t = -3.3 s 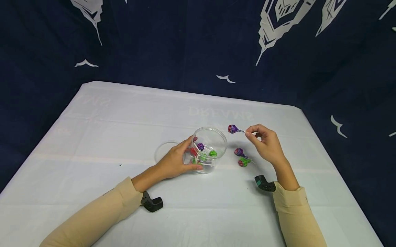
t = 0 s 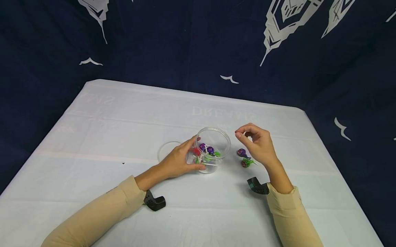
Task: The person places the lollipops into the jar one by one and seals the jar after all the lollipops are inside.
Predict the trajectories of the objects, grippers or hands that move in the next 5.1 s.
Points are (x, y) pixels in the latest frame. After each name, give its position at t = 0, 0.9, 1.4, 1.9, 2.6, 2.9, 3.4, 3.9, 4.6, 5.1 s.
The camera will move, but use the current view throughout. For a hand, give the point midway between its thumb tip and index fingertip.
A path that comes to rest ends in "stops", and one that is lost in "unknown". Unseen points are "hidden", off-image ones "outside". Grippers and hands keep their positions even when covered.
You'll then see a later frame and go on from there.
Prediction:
right hand: (241, 135) (257, 146) (259, 152) (260, 157) (260, 160) (260, 160) (260, 161) (260, 162) (260, 159) (262, 156)

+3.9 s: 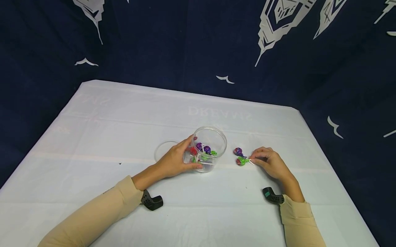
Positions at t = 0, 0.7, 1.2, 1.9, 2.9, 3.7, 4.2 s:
green lollipop: (241, 161) (242, 158) (243, 154) (241, 150) (241, 141) (237, 133) (236, 129)
right hand: (256, 160) (256, 157) (258, 155) (258, 150) (257, 140) (254, 133) (253, 129)

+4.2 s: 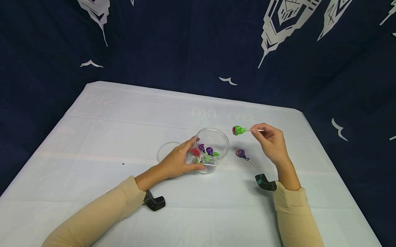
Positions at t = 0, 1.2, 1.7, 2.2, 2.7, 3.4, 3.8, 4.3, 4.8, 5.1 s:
green lollipop: (238, 130) (221, 135) (213, 151) stops
right hand: (256, 130) (239, 132) stops

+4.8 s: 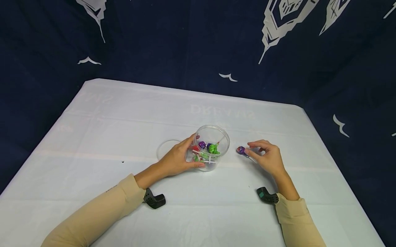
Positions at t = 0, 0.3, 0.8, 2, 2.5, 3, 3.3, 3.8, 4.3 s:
purple lollipop: (241, 150) (241, 150) (241, 150) (242, 150) (243, 146) (245, 142) (245, 139) (247, 133) (247, 126)
right hand: (251, 149) (251, 151) (251, 156) (254, 158) (254, 155) (255, 151) (255, 148) (257, 142) (257, 136)

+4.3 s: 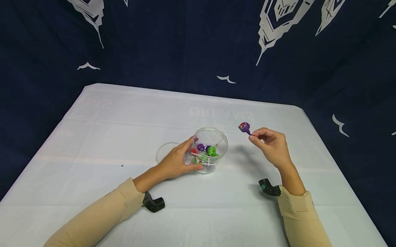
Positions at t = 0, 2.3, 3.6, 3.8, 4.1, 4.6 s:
purple lollipop: (244, 128) (205, 150) stops
right hand: (255, 138) (229, 136) (222, 151) (219, 151) stops

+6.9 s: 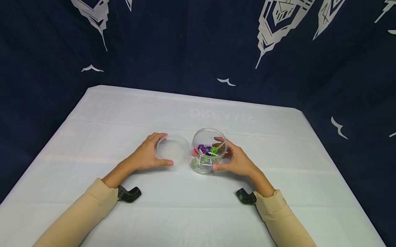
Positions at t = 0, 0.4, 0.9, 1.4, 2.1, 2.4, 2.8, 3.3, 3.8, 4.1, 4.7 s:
clear round jar lid: (172, 150) (173, 140) (178, 134) (196, 141) (211, 141) stops
left hand: (174, 149) (174, 140) (179, 134) (198, 142) (212, 143) (212, 143) (212, 143) (211, 141) stops

